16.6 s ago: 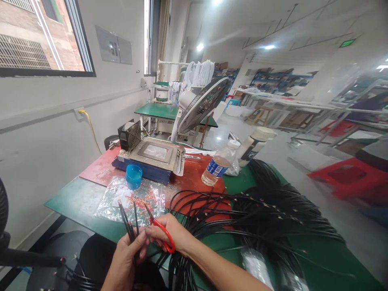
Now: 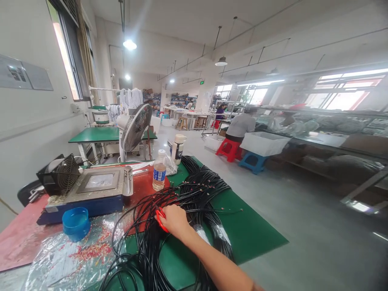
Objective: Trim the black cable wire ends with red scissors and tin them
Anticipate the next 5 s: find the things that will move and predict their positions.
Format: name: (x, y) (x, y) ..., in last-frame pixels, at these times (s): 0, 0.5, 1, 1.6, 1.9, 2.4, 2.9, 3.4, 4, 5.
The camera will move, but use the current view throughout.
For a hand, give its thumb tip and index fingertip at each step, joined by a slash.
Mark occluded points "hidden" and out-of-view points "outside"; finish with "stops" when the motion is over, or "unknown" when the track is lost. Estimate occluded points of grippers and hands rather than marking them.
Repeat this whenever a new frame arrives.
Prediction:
red-handled scissors: (161, 217) (91, 281) (100, 274) (100, 271) (103, 262) (104, 285) (105, 284) (102, 267) (101, 272) (100, 276)
right hand: (159, 214)/(165, 218) outside outside outside (83, 275)/(99, 275) outside/(112, 279) outside/(115, 277) (80, 277)/outside (80, 280)/outside (83, 273)/outside

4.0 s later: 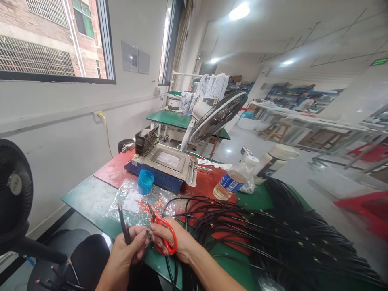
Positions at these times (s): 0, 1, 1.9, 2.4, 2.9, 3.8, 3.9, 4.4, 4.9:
red-handled scissors: (162, 230) (160, 231) (160, 230) (163, 226) (155, 240) (151, 224) (151, 225) (150, 235) (131, 242)
bunch of black cables: (127, 237) (128, 237) (129, 238) (129, 238) (123, 237) (121, 243) (121, 243) (117, 239) (115, 239)
left hand: (147, 228)/(148, 240) (144, 227)/(147, 241) (145, 230)/(147, 238) (145, 228)/(147, 243) (141, 227)/(141, 226) (141, 232)/(144, 241) (139, 232)/(143, 241) (132, 228)/(134, 232) (129, 221)/(134, 222)
right hand: (150, 223)/(156, 242) (151, 219)/(151, 241) (149, 222)/(152, 239) (154, 215)/(150, 228) (148, 237)/(148, 237) (139, 222)/(143, 230) (138, 222)/(143, 230) (139, 231)/(142, 230) (131, 244)/(131, 242)

